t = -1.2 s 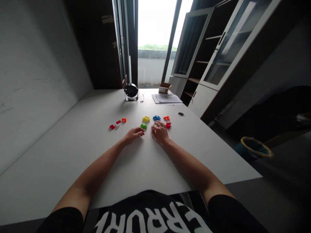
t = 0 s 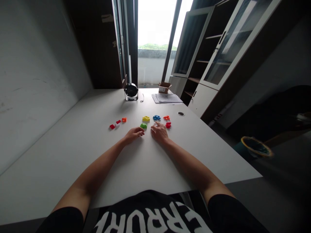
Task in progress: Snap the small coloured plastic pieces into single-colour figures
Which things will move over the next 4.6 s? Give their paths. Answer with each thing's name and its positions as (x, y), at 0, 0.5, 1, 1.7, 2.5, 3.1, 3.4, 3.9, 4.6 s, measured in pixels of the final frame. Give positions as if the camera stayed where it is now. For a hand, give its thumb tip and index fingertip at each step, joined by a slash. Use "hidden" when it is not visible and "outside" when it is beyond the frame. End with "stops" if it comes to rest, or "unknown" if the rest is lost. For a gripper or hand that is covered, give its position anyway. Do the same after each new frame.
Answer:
small red plastic piece: (118, 122) (118, 122) (118, 122) (118, 122) (125, 125) (129, 128) (135, 128) (143, 130) (145, 132)
left hand: (143, 133)/(145, 132) (143, 132)/(144, 132) (143, 133)/(144, 132) (133, 127)/(136, 126) (125, 127)/(126, 127) (128, 129)/(129, 127) (133, 129)/(135, 127) (142, 132)/(144, 130) (142, 132)/(143, 129)
right hand: (153, 130)/(152, 128) (153, 130)/(152, 129) (151, 131)/(151, 128) (151, 131)/(152, 128) (152, 130)/(152, 128) (152, 130)/(152, 128) (152, 129)/(151, 128) (146, 134)/(144, 131) (147, 134)/(146, 132)

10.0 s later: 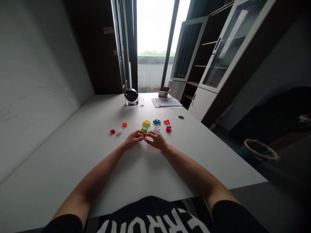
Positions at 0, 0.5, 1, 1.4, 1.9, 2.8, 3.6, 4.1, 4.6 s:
small red plastic piece: (145, 136) (144, 137) (144, 137) (149, 133) (174, 129) stops
left hand: (145, 138)/(145, 135) (144, 137)/(142, 136) (142, 137)/(141, 139) (143, 138)/(143, 138) (143, 138)/(144, 139) (142, 138)/(144, 139) (142, 138)/(144, 139) (131, 132)/(132, 132) (116, 132)/(117, 129)
right hand: (146, 140)/(145, 137) (146, 139)/(145, 138) (146, 140)/(145, 136) (150, 135)/(150, 134) (174, 129)/(177, 130) (174, 129)/(173, 129) stops

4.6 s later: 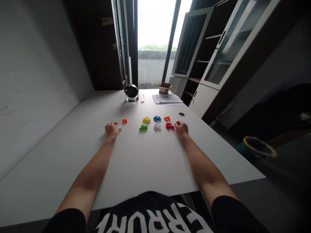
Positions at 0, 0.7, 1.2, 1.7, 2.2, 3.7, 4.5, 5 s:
square red plastic piece: (114, 126) (117, 125) (130, 123) (144, 131) stops
left hand: (116, 128)/(117, 125) (118, 127)/(117, 124) (132, 126)/(131, 121) (143, 134)/(143, 130) (144, 134)/(144, 131) (143, 130)/(144, 131) (143, 133)/(144, 129) (144, 133)/(144, 129)
right hand: (176, 124)/(175, 125) (176, 124)/(175, 125) (165, 120)/(163, 121) (146, 131)/(146, 131) stops

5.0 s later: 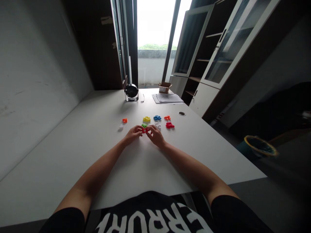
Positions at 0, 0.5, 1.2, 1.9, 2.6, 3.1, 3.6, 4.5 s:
square red plastic piece: (145, 130) (144, 132) (145, 132) (145, 131) (152, 124) (174, 121) (172, 123) (171, 124)
left hand: (144, 132)/(144, 129) (143, 131)/(144, 132) (142, 134)/(143, 130) (143, 134)/(144, 130) (139, 131)/(142, 130) (123, 127)/(125, 125) stops
right hand: (147, 132)/(145, 130) (146, 134)/(143, 132) (147, 131)/(147, 130) (148, 128)/(148, 131) (153, 126)/(154, 126) (175, 124)/(176, 123) (176, 123)/(174, 123) (172, 123)/(172, 121)

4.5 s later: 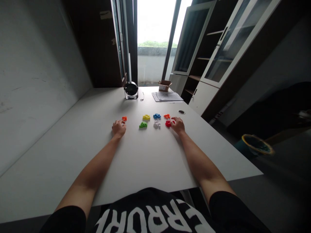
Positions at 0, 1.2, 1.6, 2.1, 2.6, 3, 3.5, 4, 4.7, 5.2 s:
small white plastic piece: hidden (123, 125) (125, 125) (127, 126) (138, 125) (144, 129) stops
left hand: (123, 125)/(125, 124) (123, 126)/(122, 122) (124, 125)/(124, 122) (126, 126)/(126, 125) (136, 127)/(138, 125) (142, 131)/(144, 130) (143, 129)/(143, 129) stops
right hand: (172, 121)/(172, 119) (165, 122)/(165, 119) (151, 128)/(150, 129) (143, 135)/(143, 137) (145, 131)/(144, 130) (145, 131)/(145, 130) (146, 131)/(145, 129) (148, 129)/(147, 126) (146, 131)/(146, 128) (146, 130)/(146, 128)

